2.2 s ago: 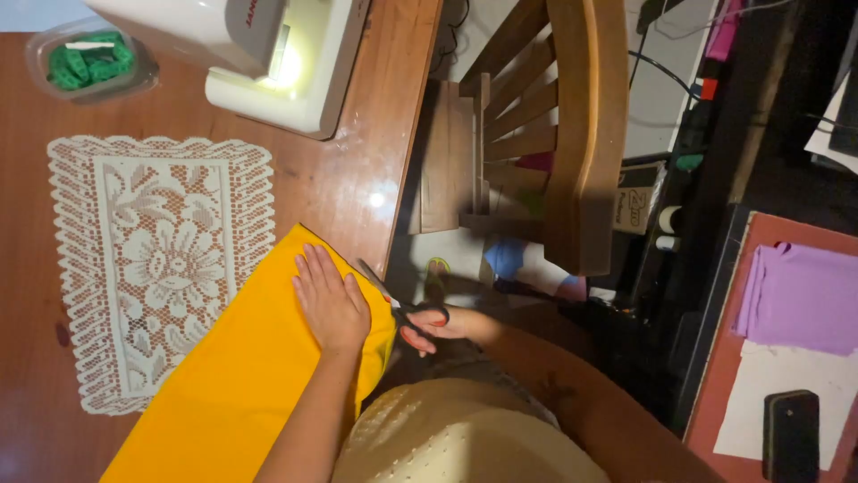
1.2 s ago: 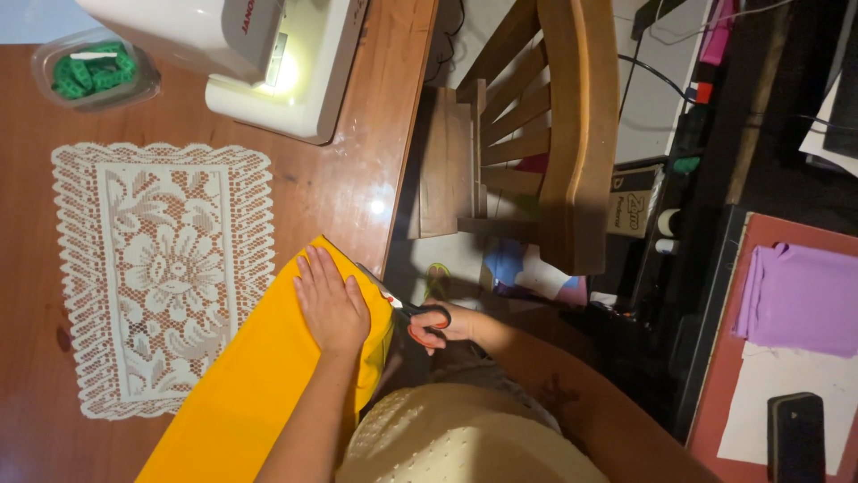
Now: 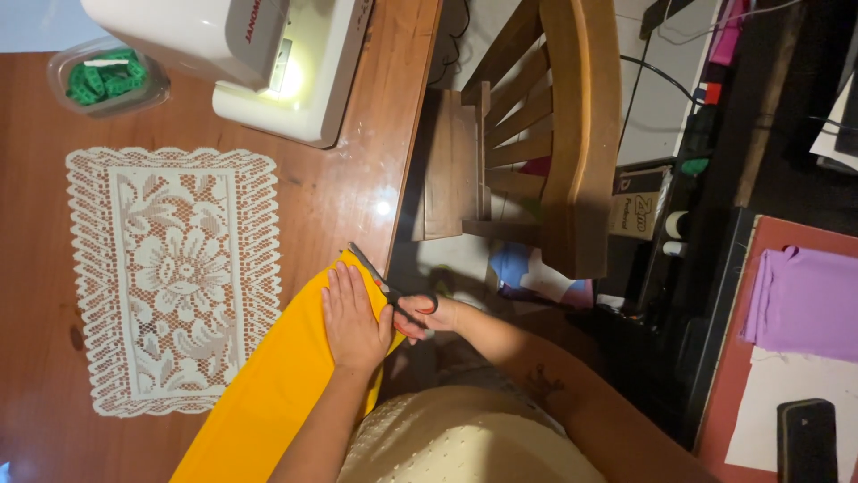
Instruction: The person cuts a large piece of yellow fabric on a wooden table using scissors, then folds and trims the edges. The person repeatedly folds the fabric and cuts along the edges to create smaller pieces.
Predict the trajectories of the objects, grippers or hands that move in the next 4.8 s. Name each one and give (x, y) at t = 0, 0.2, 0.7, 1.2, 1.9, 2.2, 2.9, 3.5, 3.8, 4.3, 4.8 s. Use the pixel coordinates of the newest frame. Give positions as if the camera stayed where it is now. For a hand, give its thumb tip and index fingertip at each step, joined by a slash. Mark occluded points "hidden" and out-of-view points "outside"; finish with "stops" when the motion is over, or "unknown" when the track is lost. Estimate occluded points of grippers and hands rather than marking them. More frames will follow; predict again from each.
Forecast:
yellow fabric: (288, 386) (290, 384) (291, 379) (267, 365) (239, 344) (233, 369) (160, 372) (9, 384) (71, 377) (96, 424) (121, 408)
red and black handled scissors: (390, 294) (393, 292) (392, 253) (332, 193) (314, 179) stops
left hand: (389, 301)/(358, 268) (394, 304)/(362, 268) (375, 294)/(341, 263) (273, 241)/(230, 223) (180, 198)/(138, 191) (144, 373)/(106, 386) (20, 418)/(10, 428) (222, 425)/(172, 407) (301, 437)/(270, 428) outside/(289, 482) outside
right hand: (396, 299)/(403, 325) (398, 298)/(413, 319) (389, 284)/(401, 286) (356, 196)/(360, 185) (282, 327)/(254, 308) (281, 323)/(248, 304) (163, 336)/(139, 305) (12, 352)/(19, 310) (259, 394)/(229, 373) (358, 338)/(318, 328) (357, 327)/(328, 321)

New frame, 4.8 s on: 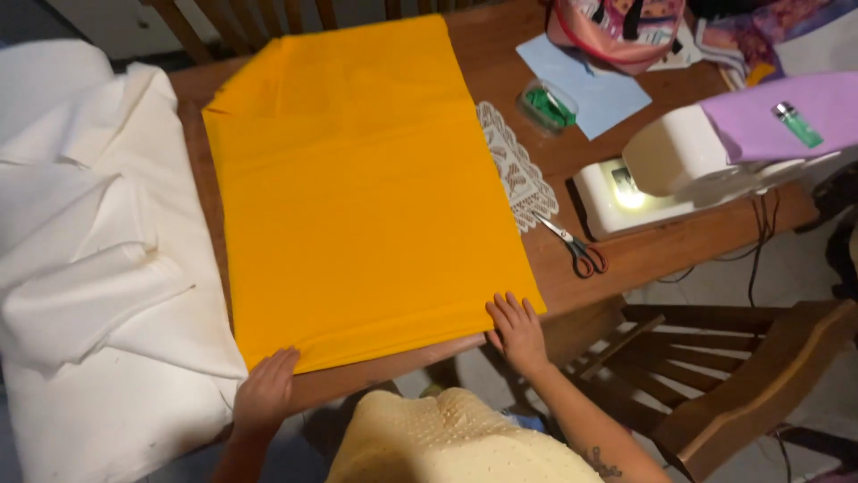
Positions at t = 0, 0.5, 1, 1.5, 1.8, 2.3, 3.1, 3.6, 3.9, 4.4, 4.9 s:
yellow fabric: (365, 201) (372, 208) (373, 224) (371, 226) (375, 231) (379, 209) (364, 212) (373, 223) (389, 261) (376, 244) (358, 207)
left hand: (284, 371)/(295, 352) (271, 384)/(292, 359) (307, 400)/(315, 381) (311, 403)/(310, 397) (332, 409)/(319, 392) (306, 159)/(295, 138) (386, 365)/(391, 343) (285, 404)/(299, 383) unknown
right hand: (488, 327)/(488, 303) (528, 301)/(519, 287) (524, 330)/(513, 316) (523, 331)/(515, 320) (525, 334)/(518, 320) (517, 354)/(526, 348) (530, 330)/(517, 319) (558, 318)/(548, 309) (596, 355)/(590, 344) (545, 216)/(543, 219) (456, 103)/(465, 108)

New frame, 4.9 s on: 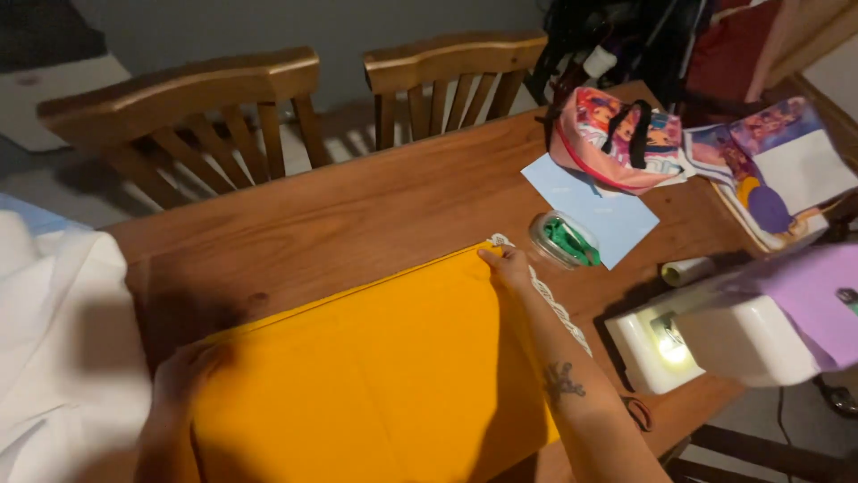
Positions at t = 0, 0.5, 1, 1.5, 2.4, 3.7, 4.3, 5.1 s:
yellow fabric: (369, 382) (367, 377) (380, 379) (367, 342) (375, 366) (455, 390) (459, 394) (467, 410)
red and black handled scissors: (637, 412) (637, 412) (637, 412) (637, 412) (616, 398) outside outside outside
left hand: (221, 351)/(221, 348) (213, 348)/(208, 350) (350, 467)/(371, 418) (377, 437)/(370, 395) (434, 416)/(405, 389) (523, 449)/(512, 411) (527, 462)/(516, 423) outside/(528, 452)
right hand: (477, 250)/(487, 256) (485, 243)/(491, 256) (443, 418)/(468, 374) (435, 352)/(426, 309) (621, 413)/(629, 401) outside outside outside

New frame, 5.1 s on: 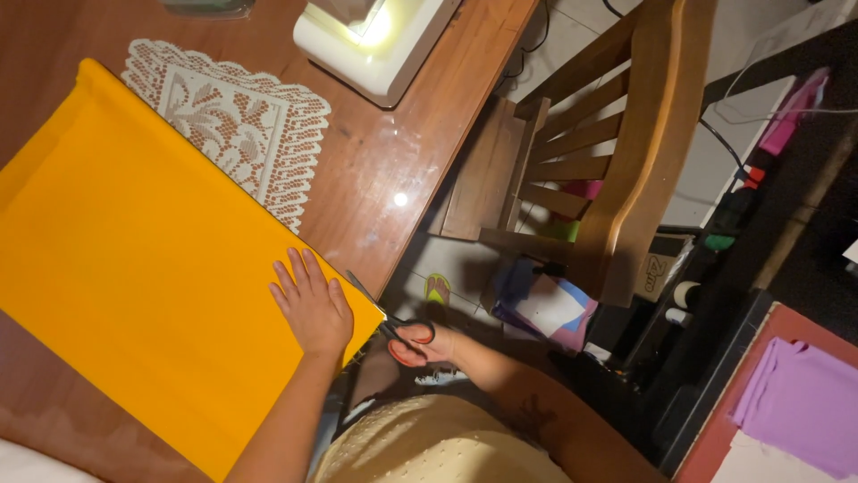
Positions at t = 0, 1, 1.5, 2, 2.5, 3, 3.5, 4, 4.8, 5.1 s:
yellow fabric: (168, 268) (169, 279) (178, 277) (189, 284) (192, 298) (188, 289) (188, 292) (194, 289) (203, 296) (207, 293)
left hand: (331, 278)/(308, 249) (300, 245)/(275, 218) (313, 255)/(290, 227) (326, 264)/(303, 235) (336, 273)/(313, 245) (318, 247)/(296, 219) (325, 250)/(302, 221) (338, 261)/(316, 232) (345, 271)/(323, 243) (314, 239)/(292, 209)

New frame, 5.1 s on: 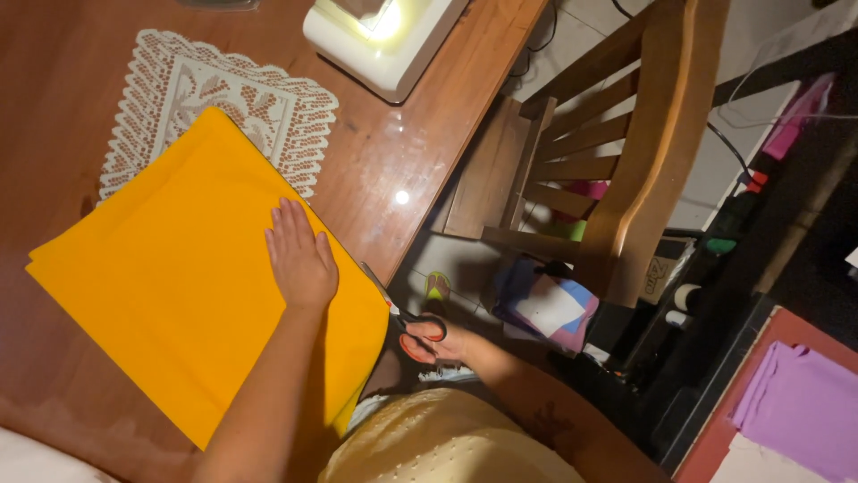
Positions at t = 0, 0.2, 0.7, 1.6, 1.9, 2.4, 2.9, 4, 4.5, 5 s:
yellow fabric: (212, 284) (211, 286) (217, 288) (229, 305) (230, 308) (232, 305) (244, 311) (249, 318) (253, 322) (258, 330)
red and black handled scissors: (398, 314) (388, 306) (391, 303) (392, 304) (396, 309) (392, 297) (393, 297) (391, 298) (391, 293) (388, 291)
left hand: (320, 231)/(298, 202) (324, 232)/(301, 202) (331, 239)/(310, 209) (351, 260)/(331, 230) (350, 258)/(330, 229) (329, 223)/(310, 191) (339, 233)/(320, 202) (333, 229)/(313, 197) (343, 238)/(325, 206) (353, 247)/(336, 215)
right hand: (406, 324)/(412, 346) (395, 314)/(391, 342) (402, 311)/(397, 340) (401, 311)/(401, 341) (405, 317)/(409, 340) (404, 300)/(399, 331) (404, 305)/(396, 332) (401, 305)/(394, 334) (404, 299)/(407, 333) (403, 296)/(391, 327)

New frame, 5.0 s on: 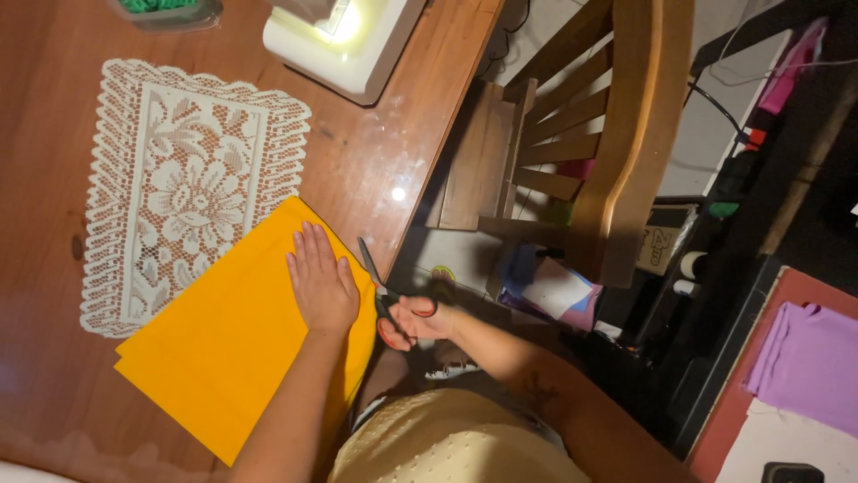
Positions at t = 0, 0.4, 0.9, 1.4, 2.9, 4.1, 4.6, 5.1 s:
yellow fabric: (255, 349) (262, 348) (263, 350) (269, 360) (272, 375) (244, 345) (211, 297) (160, 280)
red and black handled scissors: (383, 295) (394, 299) (397, 301) (401, 303) (392, 288) (352, 220) (309, 143) (290, 141)
left hand: (342, 256)/(322, 226) (359, 268)/(341, 237) (340, 247)/(320, 218) (351, 255)/(331, 226) (378, 294)/(362, 262) (219, 227)/(188, 207) (114, 161)/(85, 145) (199, 192)/(152, 168)
right hand: (399, 299)/(391, 330) (400, 310)/(401, 334) (405, 312)/(413, 332) (408, 308)/(415, 329) (402, 290)/(402, 318) (376, 238)/(376, 212) (342, 158)/(341, 139) (278, 289)/(251, 249)

